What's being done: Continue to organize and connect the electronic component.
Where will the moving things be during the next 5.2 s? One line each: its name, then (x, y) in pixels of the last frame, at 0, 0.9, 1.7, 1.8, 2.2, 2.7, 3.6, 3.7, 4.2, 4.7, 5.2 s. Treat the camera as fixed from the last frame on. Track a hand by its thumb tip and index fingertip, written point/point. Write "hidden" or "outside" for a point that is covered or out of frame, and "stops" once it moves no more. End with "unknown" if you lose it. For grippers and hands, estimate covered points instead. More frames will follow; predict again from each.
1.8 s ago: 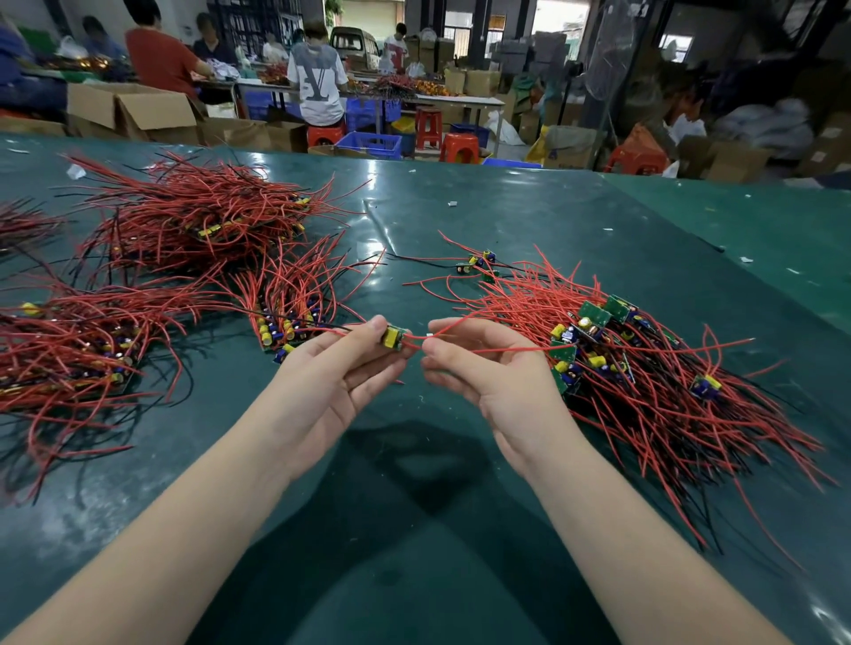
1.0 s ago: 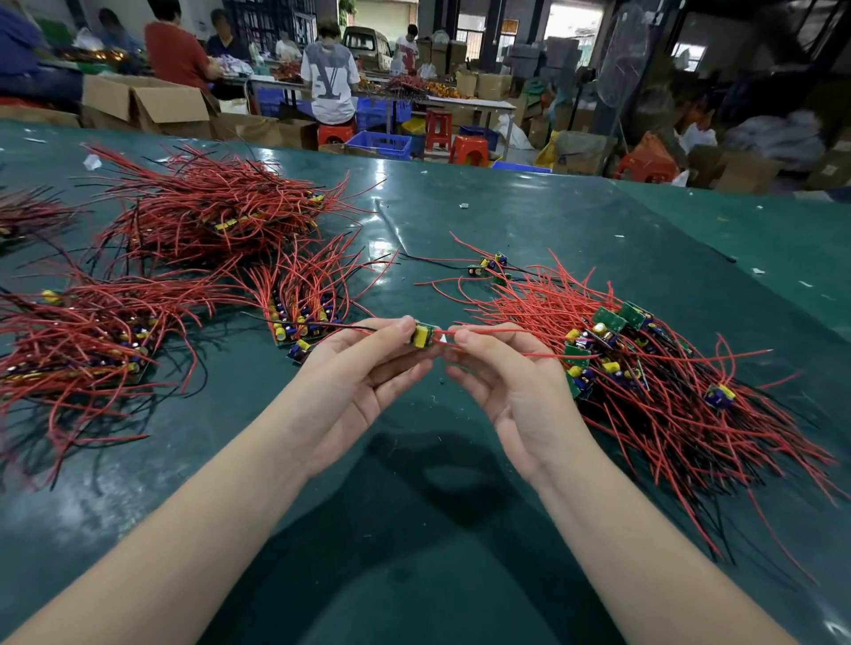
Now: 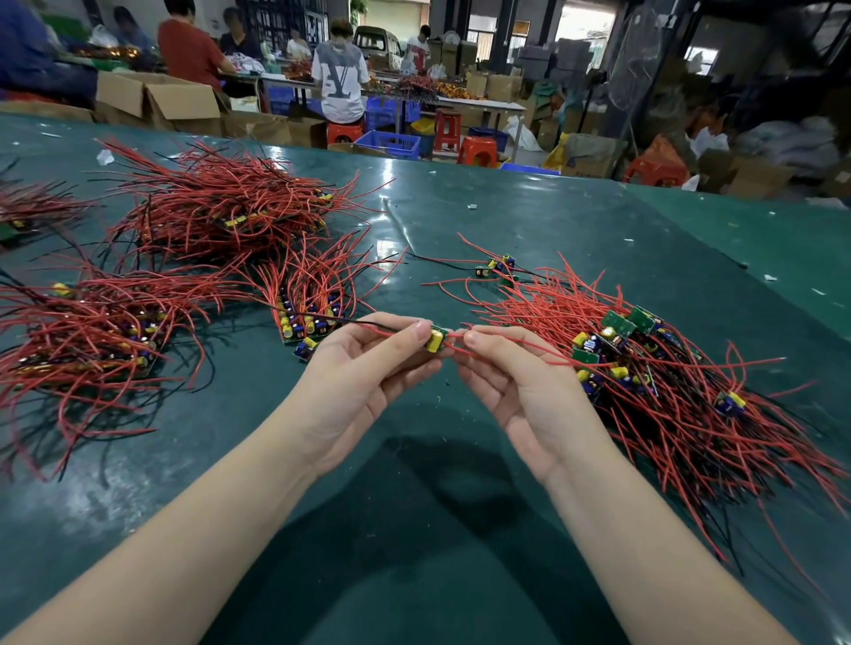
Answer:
small circuit board with yellow part and red wires: (436, 340) (427, 342) (411, 330) (410, 328) (403, 326) (398, 322) (676, 232) (663, 246) (626, 325) stops
small circuit board with yellow part and red wires: (306, 347) (306, 347) (306, 347) (306, 347) (306, 347) (306, 347) (306, 347) (306, 347) (311, 348) (316, 349) (398, 350)
left hand: (421, 333)/(425, 330) (413, 332)/(416, 327) (396, 318)/(406, 320) (396, 315)/(403, 319) (387, 312)/(395, 320) (385, 314)/(392, 314) (439, 377)/(460, 349) (432, 374)/(456, 350) (369, 331)/(386, 314) (326, 359)/(330, 329) (390, 346)/(400, 339)
right hand: (461, 341)/(472, 331) (473, 350)/(474, 345) (525, 307)/(522, 309) (521, 309)/(520, 312) (530, 304)/(521, 319) (515, 304)/(510, 310) (660, 244)/(729, 179) (652, 259)/(684, 220) (614, 330)/(599, 309) (460, 376)/(445, 367) (425, 383)/(424, 365)

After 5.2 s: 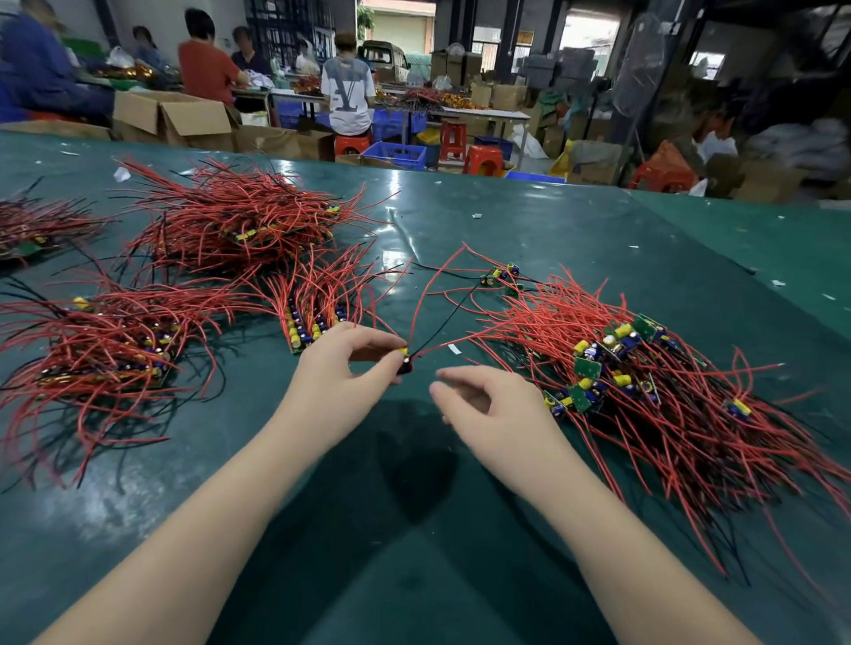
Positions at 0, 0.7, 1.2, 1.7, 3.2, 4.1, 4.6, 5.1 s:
small circuit board with yellow part and red wires: (403, 359) (442, 388) (479, 373) (517, 354) (487, 369) (467, 372) (460, 375) (451, 386)
left hand: (395, 355)/(405, 348) (402, 340)/(400, 349) (381, 346)/(398, 332) (410, 374)/(429, 371) (429, 339)/(434, 329) (357, 294)/(380, 310) (339, 308)/(348, 316) (450, 378)/(456, 362)
right hand: (429, 391)/(428, 374) (444, 381)/(438, 374) (479, 363)/(468, 354) (522, 348)/(513, 338) (486, 360)/(481, 357) (468, 364)/(461, 359) (463, 366)/(458, 360) (447, 369)/(447, 368)

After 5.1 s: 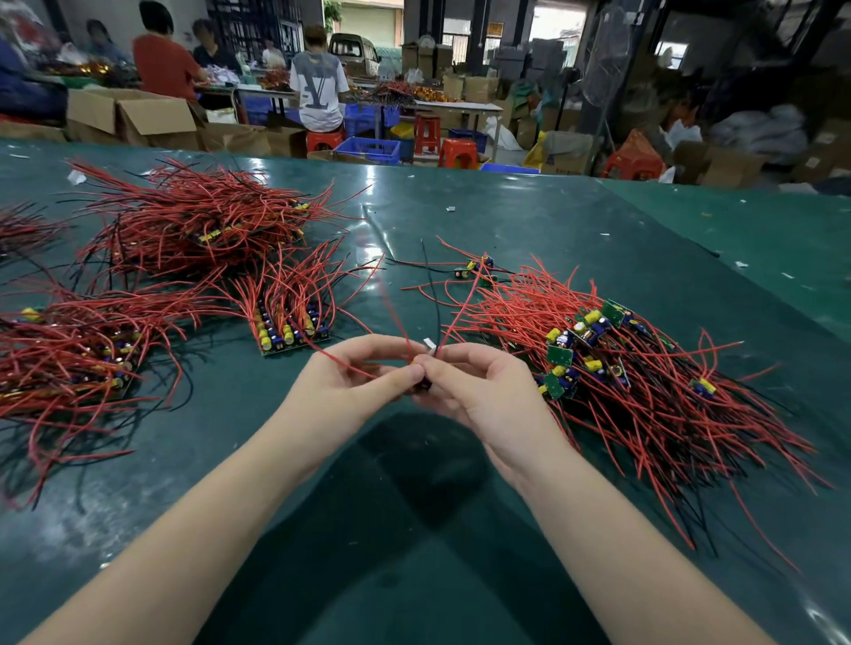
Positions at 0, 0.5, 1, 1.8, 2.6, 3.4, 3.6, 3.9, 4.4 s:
small circuit board with yellow part and red wires: (422, 379) (415, 350) (415, 335) (414, 351) (410, 352) (404, 363) stops
left hand: (421, 371)/(427, 354) (392, 347)/(393, 343) (378, 332)/(391, 328) (388, 342)/(397, 320) (378, 337)/(392, 322) (370, 333)/(391, 330) (369, 333)/(381, 330) (364, 340)/(376, 332) (358, 339)/(369, 324)
right hand: (419, 363)/(419, 361) (432, 344)/(434, 338) (444, 334)/(440, 327) (419, 361)/(408, 348) (414, 359)/(405, 349) (399, 379)/(402, 359) (402, 380)/(404, 357) (401, 378)/(404, 357) (411, 374)/(401, 361)

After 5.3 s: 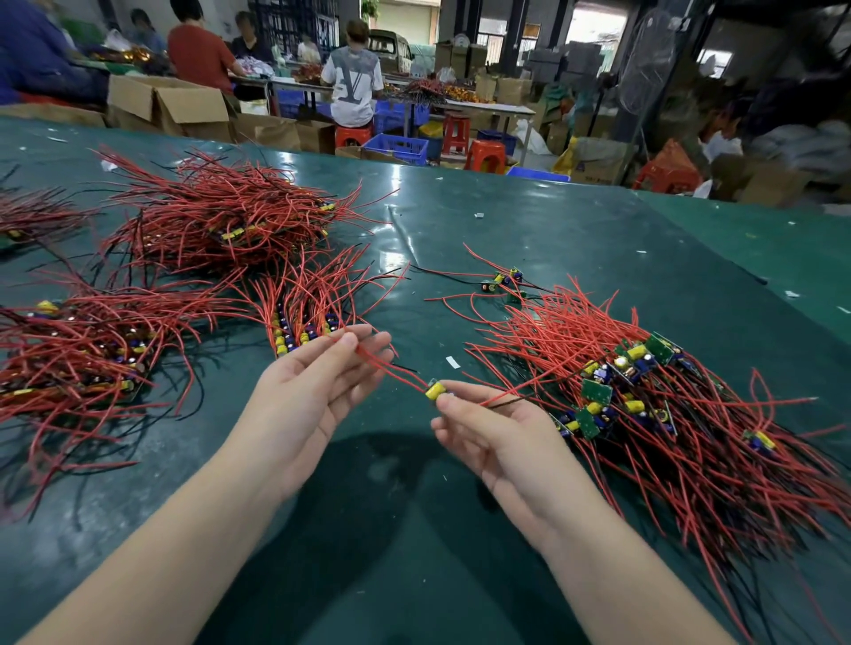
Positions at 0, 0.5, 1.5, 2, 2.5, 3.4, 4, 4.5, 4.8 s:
small circuit board with yellow part and red wires: (437, 392) (472, 379) (482, 398) (476, 404) (471, 406) (476, 412) stops
left hand: (350, 338)/(370, 331) (368, 348)/(387, 339) (402, 364)/(415, 358) (402, 368)/(416, 361) (391, 360)/(407, 351) (391, 360)/(405, 354) (383, 365)/(396, 348) (375, 355)/(397, 358) (361, 341)/(392, 348)
right hand: (433, 402)/(431, 390) (473, 378)/(455, 366) (445, 395)/(441, 392) (445, 410)/(439, 402) (432, 405)/(427, 405) (435, 414)/(432, 411) (445, 413)/(439, 413) stops

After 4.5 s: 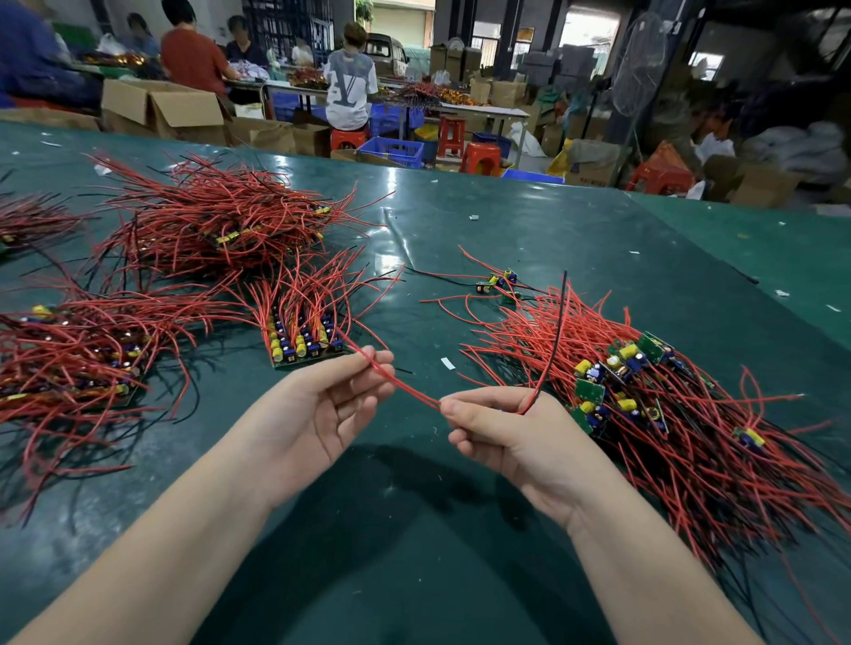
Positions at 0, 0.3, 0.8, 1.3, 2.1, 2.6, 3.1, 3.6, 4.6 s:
small circuit board with yellow part and red wires: (475, 412) (474, 413) (454, 413) (434, 403) (424, 388) stops
left hand: (370, 356)/(391, 359) (355, 343)/(386, 349) (380, 360)/(411, 356) (433, 413)/(436, 382) (412, 382)/(430, 378) (410, 376)/(428, 369) (418, 390)/(433, 376) (409, 378)/(426, 366) (424, 386)/(428, 366)
right hand: (447, 416)/(437, 413) (444, 416)/(435, 413) (443, 392)/(436, 387) (446, 401)/(446, 397) (454, 404)/(456, 378) (439, 394)/(440, 389) (448, 387)/(439, 401) (455, 382)/(441, 381) (478, 378)/(473, 375)

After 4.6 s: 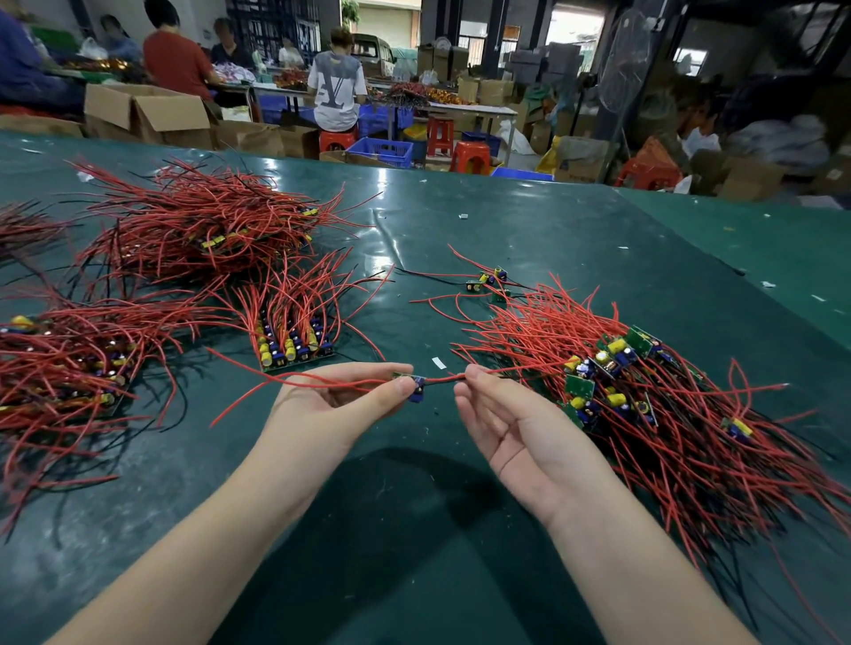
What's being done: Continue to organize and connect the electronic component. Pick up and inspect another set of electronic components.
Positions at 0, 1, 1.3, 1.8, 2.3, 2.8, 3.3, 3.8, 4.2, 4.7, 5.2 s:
small circuit board with yellow part and red wires: (414, 387) (392, 368) (388, 369) (414, 382) (591, 324) (620, 330) stops
panel of joined circuit boards with red wires: (294, 344) (294, 344) (294, 344) (294, 344) (294, 344) (294, 344) (294, 344) (304, 341) (296, 353) (299, 351) (348, 322)
left hand: (412, 386)/(416, 366) (379, 367)/(395, 357) (377, 367)/(390, 361) (394, 380)/(423, 372) (379, 358)/(412, 367) (372, 360)/(403, 370) (272, 362)/(269, 341) (284, 343)/(280, 327) (272, 344)/(254, 324) (288, 340)/(258, 334) (320, 339)/(318, 321)
right hand: (467, 377)/(462, 374) (512, 333)/(501, 335) (536, 327)/(530, 330) (416, 396)/(414, 390) (590, 321)/(579, 325) (601, 339)/(589, 330) (579, 351)/(582, 336) (548, 353)/(549, 337) (486, 366)/(480, 358) (477, 368)/(472, 361) (447, 393)/(428, 398)

